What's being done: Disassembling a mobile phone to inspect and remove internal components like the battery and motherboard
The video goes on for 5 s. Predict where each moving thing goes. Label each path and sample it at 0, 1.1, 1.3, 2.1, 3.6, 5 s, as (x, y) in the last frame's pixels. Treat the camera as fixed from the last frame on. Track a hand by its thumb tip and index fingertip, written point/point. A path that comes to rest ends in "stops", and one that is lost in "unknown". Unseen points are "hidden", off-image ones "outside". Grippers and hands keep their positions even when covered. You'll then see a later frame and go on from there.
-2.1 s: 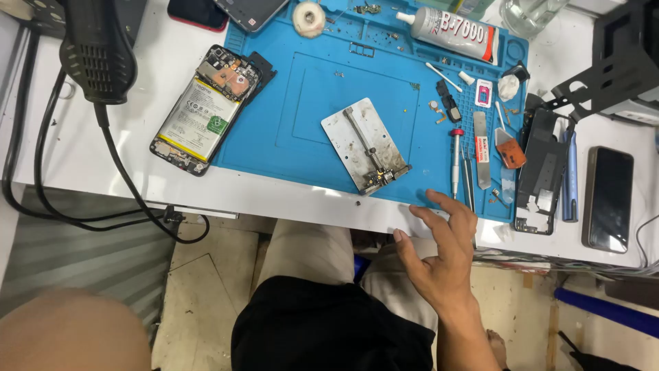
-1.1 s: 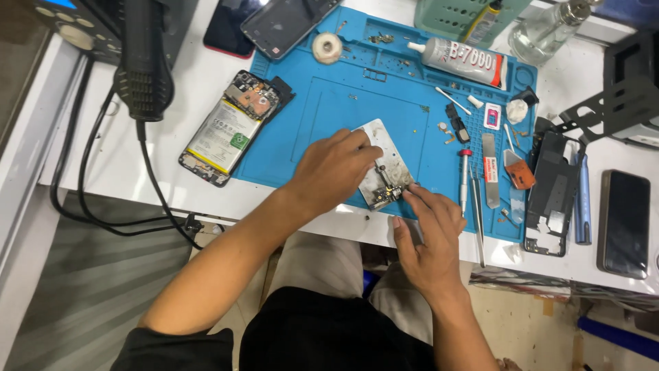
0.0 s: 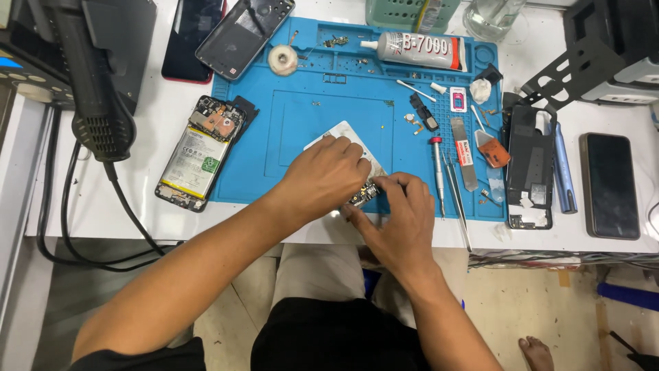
left hand: (349, 166)/(348, 173) (353, 161)/(344, 155) (352, 179)/(354, 169) (360, 189)/(368, 186) (352, 193)/(362, 195) (349, 198)/(364, 192)

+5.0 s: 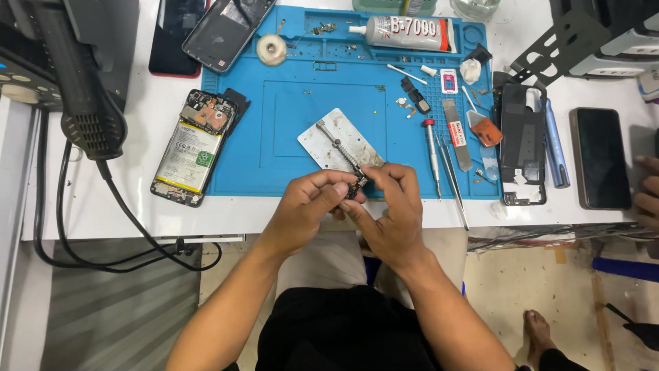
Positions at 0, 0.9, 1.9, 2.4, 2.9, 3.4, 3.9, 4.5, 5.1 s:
small black charging circuit board: (355, 185) (360, 187) (376, 173) (376, 174) (381, 170) stops
opened phone with exposed battery: (193, 148) (193, 148) (201, 140) (203, 137) (207, 142) (218, 142) (218, 142) (216, 142) (209, 141)
phone motherboard with copper shield: (208, 111) (208, 111) (210, 114) (211, 114) (218, 117) (228, 115) (230, 115) (230, 116) (226, 118)
left hand: (345, 183)/(359, 178) (308, 184)/(311, 171) (232, 153)/(175, 110) (233, 149)/(183, 110) (235, 148)/(185, 106) (239, 149)/(207, 111) (243, 142)/(213, 110) (248, 142)/(213, 106) (249, 142)/(206, 106)
right hand: (343, 200)/(366, 165) (369, 194)/(369, 184) (391, 182)/(390, 173) (392, 182)/(393, 170) (390, 182)/(390, 165) (388, 184)/(387, 169) (414, 215)/(418, 197) (609, 235)/(633, 228) (639, 220)/outside

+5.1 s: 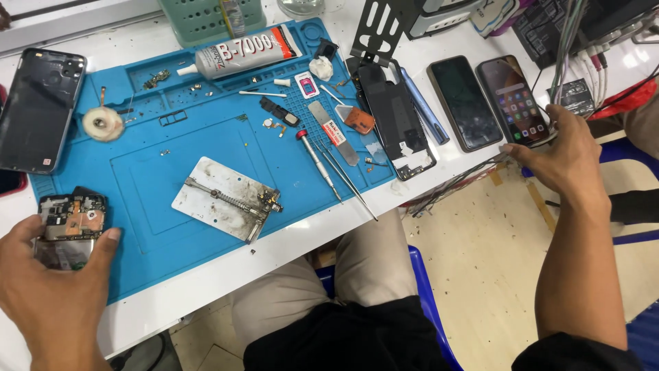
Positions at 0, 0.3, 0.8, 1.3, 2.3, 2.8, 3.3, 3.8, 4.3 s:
smartphone with lit screen in dark case: (513, 101) (515, 101) (515, 99) (515, 96) (496, 85) (365, 174) (294, 211) (261, 226) (249, 234)
left hand: (114, 232)/(34, 220) (115, 233)/(35, 221) (121, 237)/(37, 221) (106, 245)/(10, 234) (412, 184)/(403, 151) (369, 167)/(379, 140) (286, 221)/(299, 169) (237, 256)/(253, 178) (225, 262)/(227, 186)
right hand: (505, 148)/(555, 108) (506, 147)/(550, 113) (501, 148)/(543, 110) (509, 140)/(545, 114) (513, 138)/(500, 119) (381, 243)/(388, 162) (320, 279)/(330, 189) (299, 289)/(306, 197) (287, 296)/(292, 206)

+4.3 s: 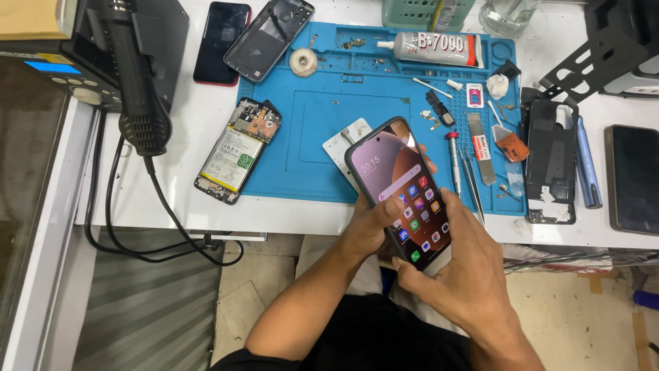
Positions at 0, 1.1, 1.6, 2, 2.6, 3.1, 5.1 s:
smartphone with lit screen in dark case: (401, 195) (311, 276) (283, 288) (224, 261) (202, 242) hidden hidden
white desk drawer: (214, 236) (217, 237) (209, 272) (202, 279) (197, 279) (194, 277) hidden
left hand: (397, 203)/(409, 147) (281, 262)/(258, 235) (282, 297)/(258, 283) (282, 307)/(257, 288) (283, 310)/(252, 283) (283, 307)/(252, 281) unknown
right hand: (402, 264)/(443, 190) (334, 336)/(320, 255) (303, 330)/(304, 275) (220, 291)/(244, 273) (184, 264)/(223, 251) (190, 225)/(212, 208) (337, 317)/(302, 291)

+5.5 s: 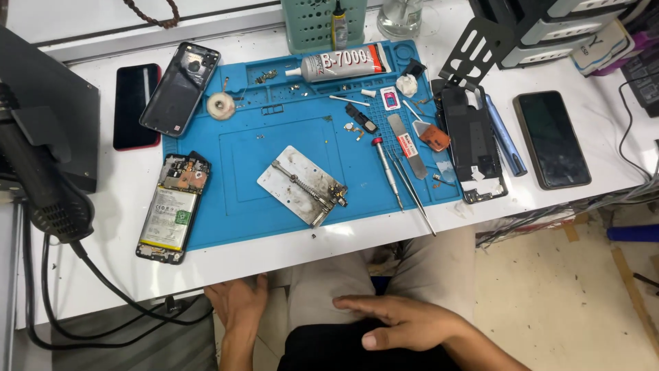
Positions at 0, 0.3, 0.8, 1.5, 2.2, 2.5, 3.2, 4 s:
silver metal circuit board holder: (300, 185) (300, 185) (300, 185) (300, 185) (297, 177) (296, 177) (306, 184) (315, 182)
small black charging circuit board: (338, 196) (338, 196) (338, 196) (338, 196) (338, 196) (338, 196) (353, 187) (377, 191)
left hand: (262, 275)/(220, 263) (263, 276)/(219, 270) (263, 292)/(222, 274) (345, 252)/(324, 260) (331, 186)/(326, 191) (330, 187)/(325, 190) (292, 188)/(297, 179) (305, 178)/(302, 176)
right hand: (365, 339)/(338, 302) (397, 326)/(374, 294) (425, 304)/(408, 282) (476, 290)/(460, 265) (378, 213)/(371, 194) (350, 207)/(344, 187) (355, 192)/(350, 182) (379, 196)/(376, 193)

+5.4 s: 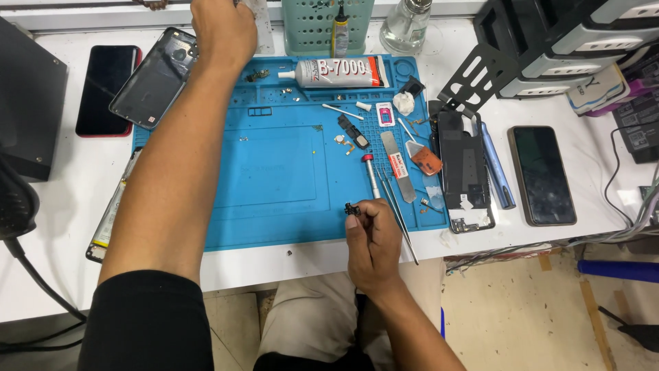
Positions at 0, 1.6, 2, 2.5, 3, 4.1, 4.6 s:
silver metal circuit board holder: (257, 25) (248, 37) stops
small black charging circuit board: (353, 209) (348, 208) (334, 201) (336, 195) (342, 194) hidden (341, 195)
opened phone with exposed battery: (108, 218) (108, 218) (144, 203) (145, 204) (196, 196) (297, 176) (302, 193)
phone motherboard with copper shield: (153, 169) (153, 169) (157, 169) (161, 172) (208, 171) (325, 155) (339, 168)
right hand: (354, 217)/(353, 218) (350, 214)/(351, 211) (335, 209)/(338, 201) (340, 204)/(341, 189) (335, 205)/(340, 185) (344, 172)/(359, 150) (352, 177)/(358, 163)

